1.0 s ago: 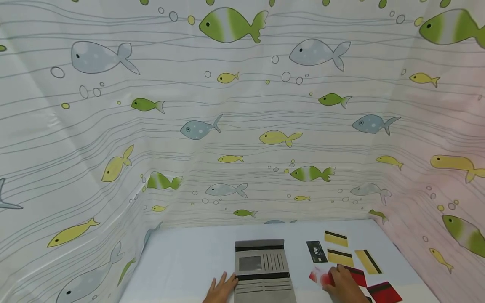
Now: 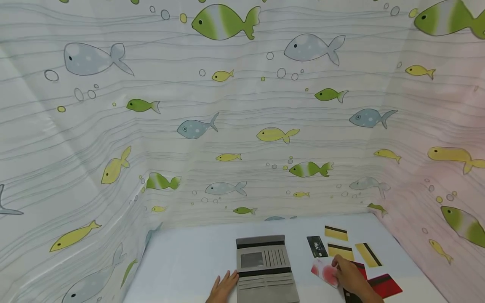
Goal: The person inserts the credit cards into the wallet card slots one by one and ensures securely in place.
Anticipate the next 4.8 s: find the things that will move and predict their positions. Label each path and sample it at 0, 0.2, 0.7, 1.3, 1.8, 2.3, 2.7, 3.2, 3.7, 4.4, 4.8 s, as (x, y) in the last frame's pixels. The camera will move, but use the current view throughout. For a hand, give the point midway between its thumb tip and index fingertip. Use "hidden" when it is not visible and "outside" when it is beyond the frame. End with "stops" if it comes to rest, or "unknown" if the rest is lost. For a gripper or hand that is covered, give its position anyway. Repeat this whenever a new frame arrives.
white and pink card: (325, 272) (325, 272) (300, 259) (270, 257) (261, 257) (255, 261) (253, 262) (254, 262) (251, 265) (251, 269) (252, 271)
right hand: (329, 273) (330, 269) (304, 257) (274, 257) (265, 258) (259, 261) (258, 262) (257, 262) (253, 263) (253, 265) (252, 269)

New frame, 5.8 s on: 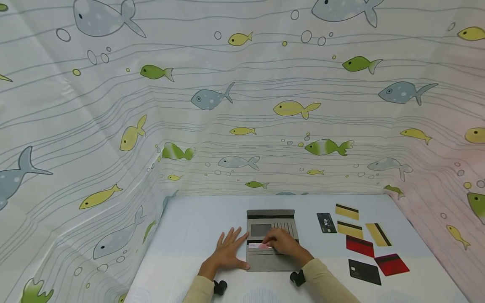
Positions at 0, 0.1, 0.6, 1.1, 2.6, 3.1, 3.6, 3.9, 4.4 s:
right hand: (260, 245) (260, 246) (261, 248) (261, 249) (307, 225) (325, 226) (325, 228) (325, 230) (330, 224)

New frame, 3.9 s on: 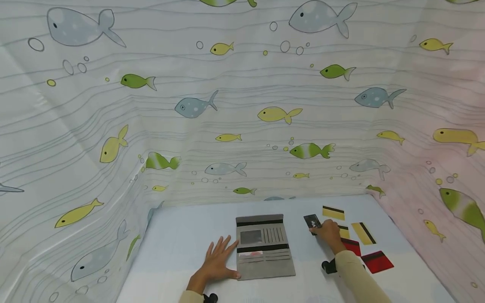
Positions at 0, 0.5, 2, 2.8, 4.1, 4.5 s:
black VIP card: (313, 224) (313, 223) (274, 234) (257, 241) (252, 250) (251, 251)
right hand: (313, 231) (317, 226) (277, 233) (260, 238) (252, 244) (251, 247)

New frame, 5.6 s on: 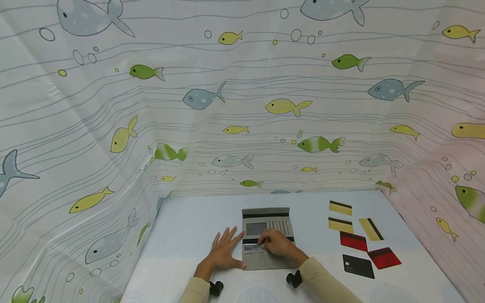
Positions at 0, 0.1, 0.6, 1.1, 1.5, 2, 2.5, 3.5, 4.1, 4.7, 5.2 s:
red card with black stripe: (354, 242) (354, 242) (354, 242) (354, 242) (354, 242) (354, 242) (354, 242) (354, 242) (352, 242) (352, 243) (344, 236)
right hand: (257, 247) (256, 247) (257, 249) (258, 250) (258, 250) (257, 249) (289, 237) (356, 241) (354, 245) (358, 240) (352, 235)

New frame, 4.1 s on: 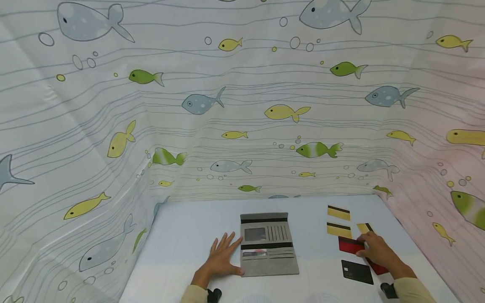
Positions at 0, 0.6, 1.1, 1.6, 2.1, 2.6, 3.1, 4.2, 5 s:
red card with black stripe: (351, 247) (351, 248) (343, 241) (316, 240) (290, 240) (277, 242) (271, 244) (258, 249) (255, 251)
right hand: (353, 249) (356, 245) (350, 240) (322, 238) (295, 238) (281, 239) (275, 241) (260, 245) (257, 246)

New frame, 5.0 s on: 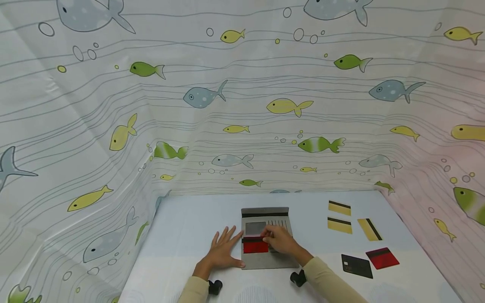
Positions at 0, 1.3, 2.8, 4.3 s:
right hand: (258, 240) (258, 249) (259, 252) (315, 229)

